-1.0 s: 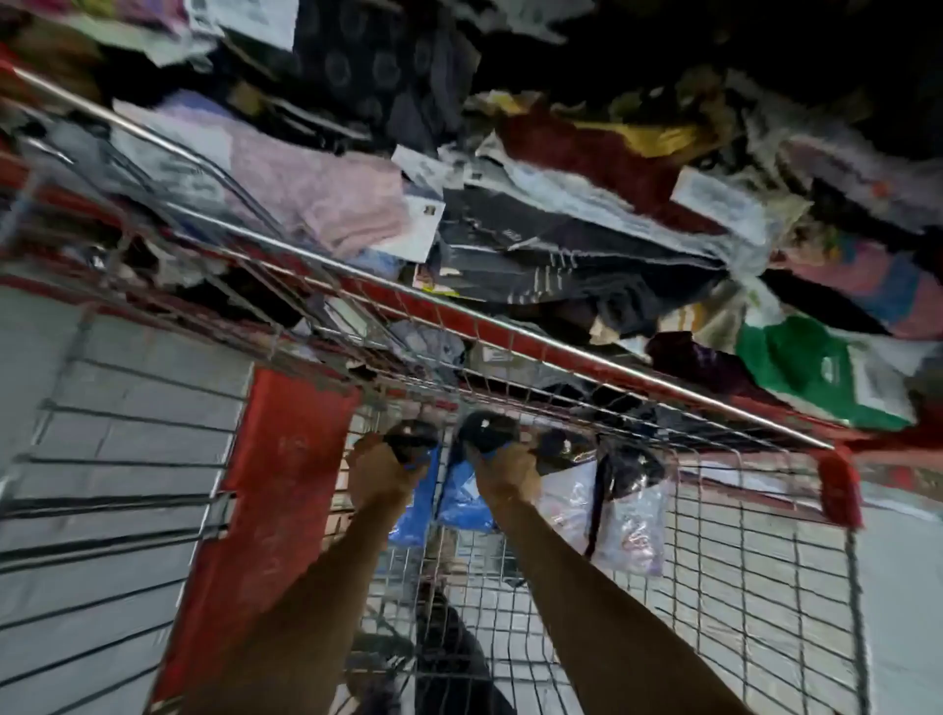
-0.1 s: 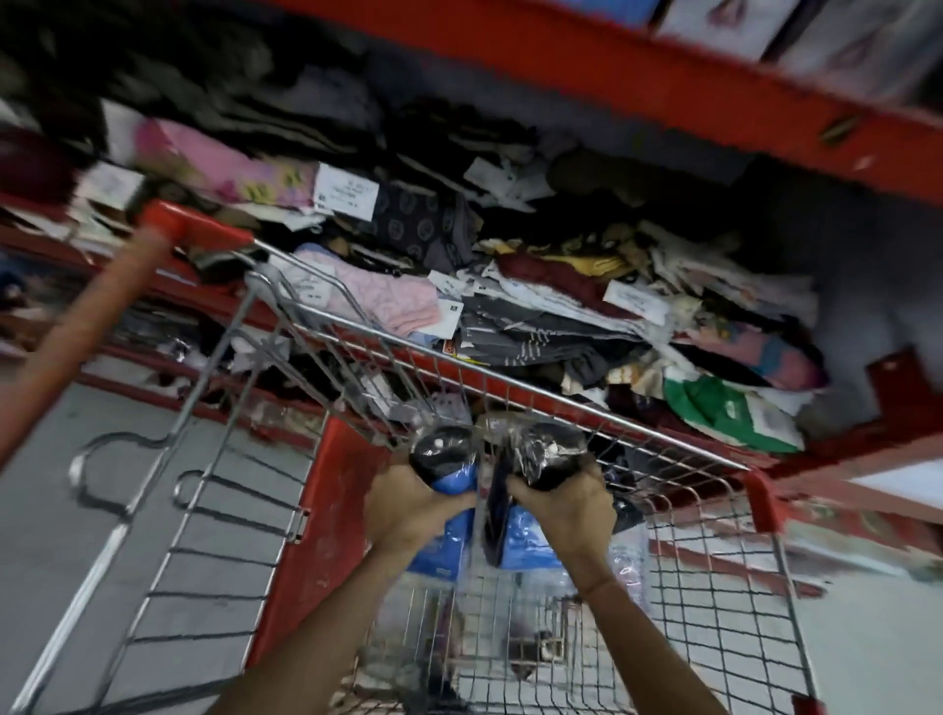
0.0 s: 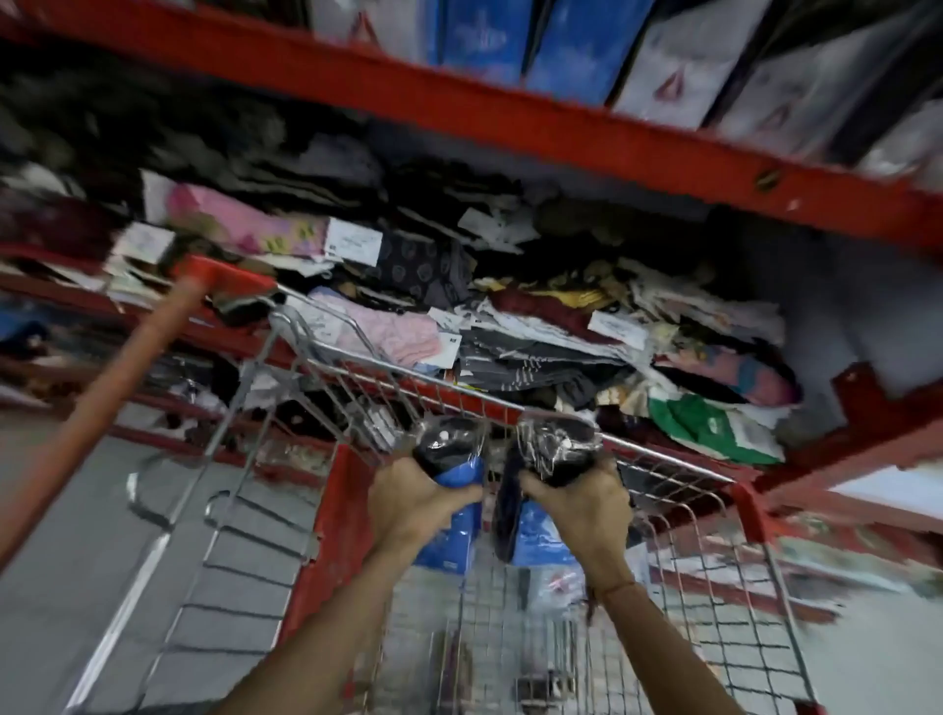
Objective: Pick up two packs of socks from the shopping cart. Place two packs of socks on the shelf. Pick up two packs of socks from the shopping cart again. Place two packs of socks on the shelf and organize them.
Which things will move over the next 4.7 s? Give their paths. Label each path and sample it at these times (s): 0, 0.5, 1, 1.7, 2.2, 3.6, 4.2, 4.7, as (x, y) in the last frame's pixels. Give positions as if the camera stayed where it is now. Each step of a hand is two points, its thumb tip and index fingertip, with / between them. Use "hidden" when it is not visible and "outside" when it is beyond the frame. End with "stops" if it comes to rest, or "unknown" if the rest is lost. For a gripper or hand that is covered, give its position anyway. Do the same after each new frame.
blue and black sock pack: (449, 492) (474, 171) outside outside outside stops
blue and black sock pack: (548, 491) (629, 173) outside outside outside stops
grey and black Reebok sock pack: (554, 587) (554, 587) (554, 587) (554, 587) (554, 587) (558, 538) (649, 374) outside
grey and black Reebok sock pack: (623, 574) (623, 574) (623, 574) (623, 574) (623, 574) (631, 558) (785, 391) outside
left hand: (486, 485)/(444, 480) (528, 138)/(431, 89) outside (535, 9)/outside (533, 259)/(506, 254) (593, 530)/(550, 517) (706, 358)/(617, 310) outside
right hand: (518, 472)/(583, 464) (583, 135)/(731, 87) outside (590, 27)/outside (632, 292)/(616, 327) (605, 534)/(649, 525) (759, 356)/(850, 323) outside

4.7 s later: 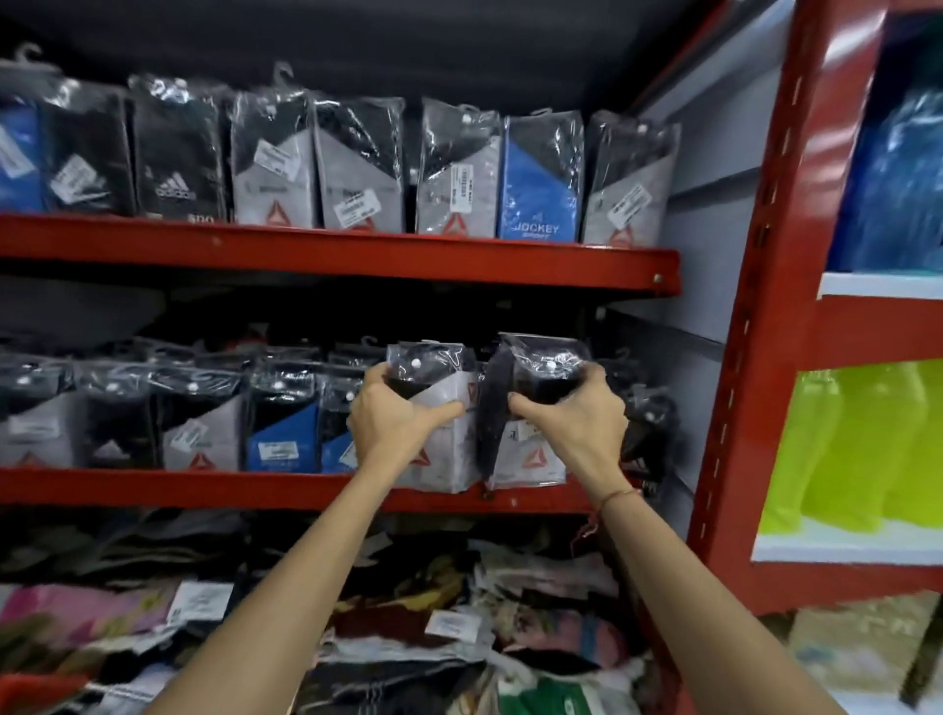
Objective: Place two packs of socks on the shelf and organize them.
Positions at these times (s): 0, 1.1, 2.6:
grey and black Reebok sock pack: (435, 417) (503, 422) (495, 422)
grey and black Reebok sock pack: (533, 413) (570, 424) (555, 423)
left hand: (459, 397)/(388, 364) (520, 409)/(504, 340) (367, 427)/(373, 354)
right hand: (509, 388)/(578, 366) (548, 410)/(563, 367) (386, 425)/(404, 352)

